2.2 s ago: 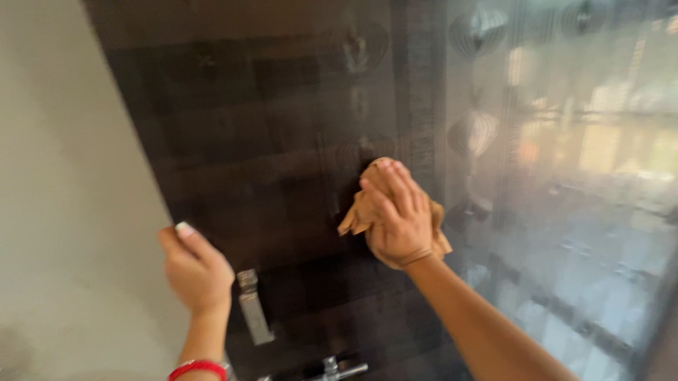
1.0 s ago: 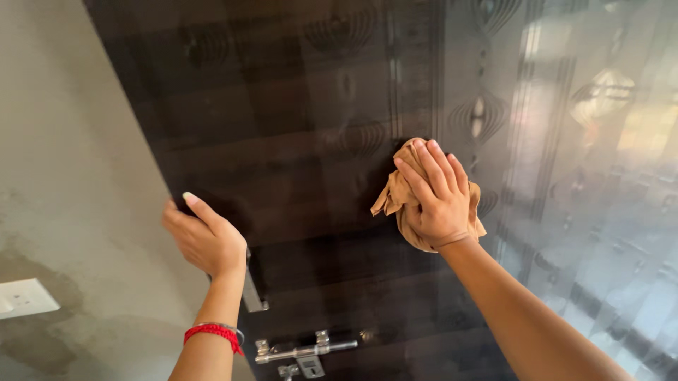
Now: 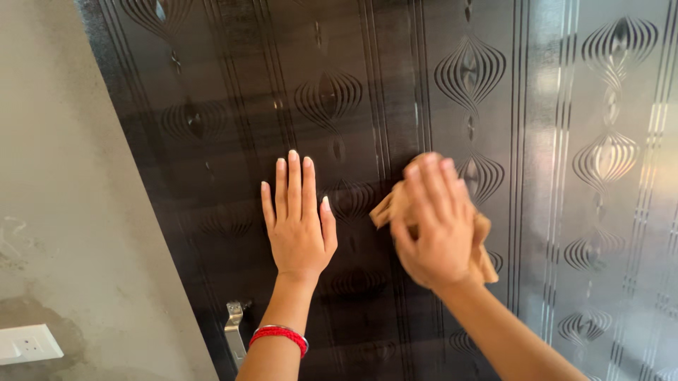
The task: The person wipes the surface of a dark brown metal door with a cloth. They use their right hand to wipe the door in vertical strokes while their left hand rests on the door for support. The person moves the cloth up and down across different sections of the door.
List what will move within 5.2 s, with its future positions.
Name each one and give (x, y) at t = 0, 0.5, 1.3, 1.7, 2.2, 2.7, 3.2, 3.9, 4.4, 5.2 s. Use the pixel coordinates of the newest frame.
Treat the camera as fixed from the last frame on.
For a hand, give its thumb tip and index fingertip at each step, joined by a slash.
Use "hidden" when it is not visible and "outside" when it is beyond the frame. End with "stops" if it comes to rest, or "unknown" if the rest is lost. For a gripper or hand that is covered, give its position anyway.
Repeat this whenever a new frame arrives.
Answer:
tan cloth: (434, 222) (492, 241) (435, 267) (549, 206) (483, 231) (547, 244) (444, 240) (496, 171) (446, 206) (480, 199)
left hand: (323, 200)/(305, 162) (324, 201)/(306, 162) (321, 201)/(307, 164) (340, 204)/(313, 171) (342, 205)/(316, 173) (347, 208)/(320, 171) (349, 213)/(328, 175) (349, 222)/(340, 185) (338, 225)/(339, 183) (313, 190)/(313, 147)
right hand: (400, 212)/(413, 168) (477, 230)/(474, 194) (411, 265)/(376, 231) (537, 192)/(539, 149) (451, 224)/(443, 186) (519, 231)/(509, 198) (414, 236)/(404, 197) (496, 152)/(509, 101) (429, 196)/(408, 158) (480, 171)/(515, 126)

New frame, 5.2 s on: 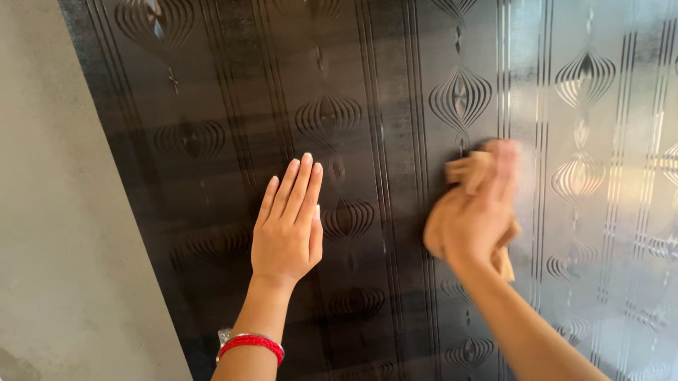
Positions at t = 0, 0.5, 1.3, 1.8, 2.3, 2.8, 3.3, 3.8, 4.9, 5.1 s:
tan cloth: (471, 214) (486, 210) (415, 232) (506, 229) (437, 241) (495, 289) (420, 220) (390, 343) (500, 250) (470, 275)
left hand: (314, 207)/(316, 164) (309, 207)/(314, 166) (316, 210)/(316, 166) (314, 212)/(318, 170) (314, 219)/(313, 177) (314, 230)/(312, 188) (310, 233)/(311, 194) (308, 239)/(309, 200) stops
right hand: (470, 187)/(501, 146) (474, 199)/(468, 158) (392, 220)/(375, 181) (483, 213)/(460, 182) (411, 238)/(389, 200) (469, 291)/(437, 271) (399, 209)/(375, 171) (369, 360)/(334, 344) (497, 234)/(513, 195) (451, 252)/(468, 216)

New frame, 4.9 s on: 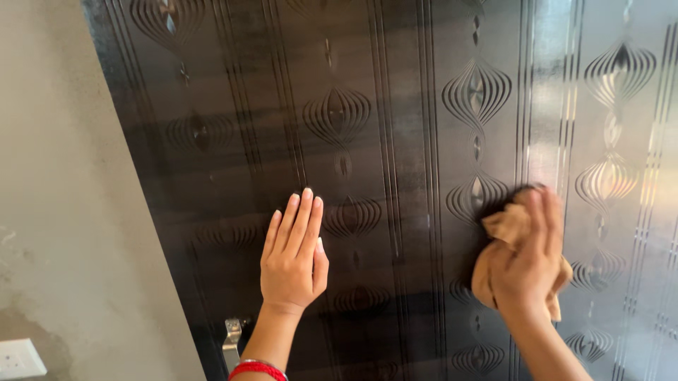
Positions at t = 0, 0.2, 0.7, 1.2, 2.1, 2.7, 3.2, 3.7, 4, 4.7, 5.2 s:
tan cloth: (517, 256) (484, 281) (477, 231) (445, 257) outside (573, 311) (663, 234) (530, 340) (618, 321) (581, 229) outside
left hand: (316, 239)/(317, 200) (316, 240)/(316, 201) (314, 247)/(315, 207) (314, 249)/(315, 209) (477, 181)/(450, 140) (488, 218)/(483, 177) (486, 232)/(487, 192) (480, 243)/(482, 205) (474, 260)/(480, 222) (501, 244)/(503, 203) (519, 156)/(525, 105)
right hand: (514, 240)/(533, 199) (465, 257)/(483, 220) (474, 229)/(460, 185) (434, 234)/(433, 204) outside (543, 314)/(520, 291) (640, 220)/outside (506, 342)/(475, 324) (576, 311)/(572, 287) (553, 229)/(540, 188) outside

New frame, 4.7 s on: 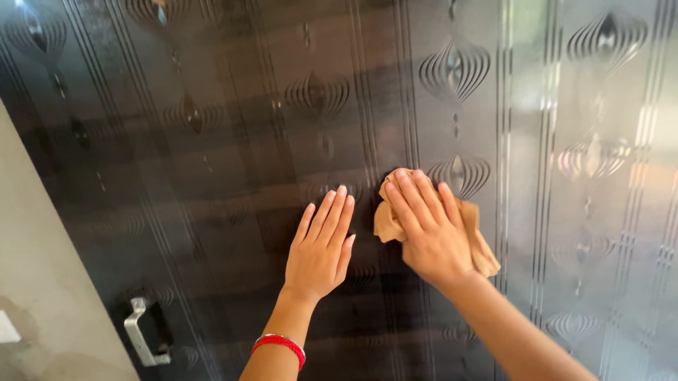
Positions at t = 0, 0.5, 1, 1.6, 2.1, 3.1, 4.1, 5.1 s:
tan cloth: (430, 222) (590, 214) (450, 181) (649, 212) (516, 201) (481, 181) (618, 173) (628, 209)
left hand: (352, 236)/(350, 197) (356, 153)/(348, 105) (353, 157)/(348, 110) (353, 157)/(347, 111) (355, 158)/(350, 112) (361, 178)/(356, 132) (421, 164)/(392, 121) (419, 164)/(391, 121)
right hand: (413, 222)/(391, 183) (570, 192)/(616, 147) (430, 181)/(407, 128) (651, 187)/outside (493, 190)/(501, 141) (455, 176)/(439, 130) (585, 168)/(584, 112) (621, 184)/outside

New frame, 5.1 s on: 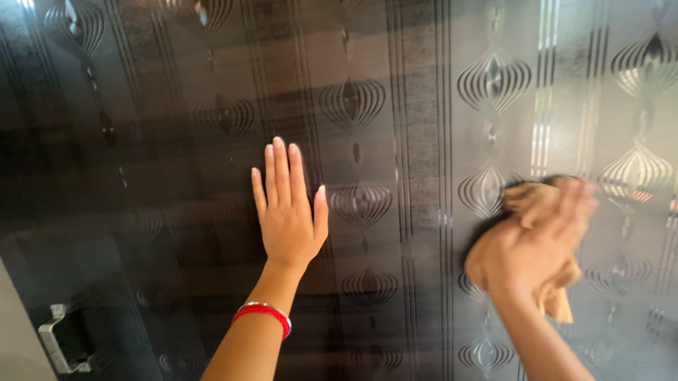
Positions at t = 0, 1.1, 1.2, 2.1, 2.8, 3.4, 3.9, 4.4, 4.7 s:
tan cloth: (528, 246) (531, 272) (482, 271) (648, 312) (421, 238) (343, 188) (190, 284) (103, 202) (67, 253)
left hand: (322, 190)/(291, 149) (324, 231)/(314, 186) (324, 230)/(314, 187) (325, 230)/(314, 186) (316, 235)/(307, 190) (163, 234)/(152, 194) (87, 242)/(74, 203) (3, 241)/outside outside
right hand: (524, 220)/(575, 185) (492, 264)/(526, 223) (442, 271)/(462, 228) (597, 253)/(646, 218) (391, 227)/(393, 177) (329, 172)/(329, 123) (190, 294)/(136, 264) (91, 189)/(58, 141) (60, 252)/(0, 219)

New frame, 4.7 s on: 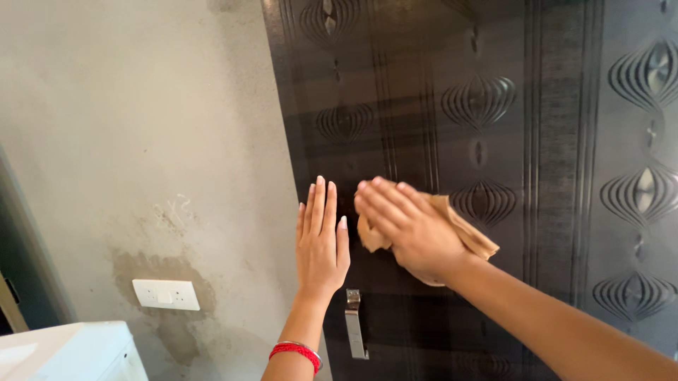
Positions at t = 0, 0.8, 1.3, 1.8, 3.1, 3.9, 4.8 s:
tan cloth: (418, 231) (367, 259) (404, 288) (356, 273) (563, 100) outside outside
left hand: (341, 217)/(330, 183) (316, 226)/(303, 193) (314, 229)/(295, 204) (280, 218)/(311, 213) (421, 76)/(380, 45) (463, 15)/(401, 18) outside
right hand: (398, 230)/(357, 194) (348, 282)/(329, 270) (383, 305)/(348, 294) (350, 290)/(297, 269) (528, 96)/(534, 29) outside outside

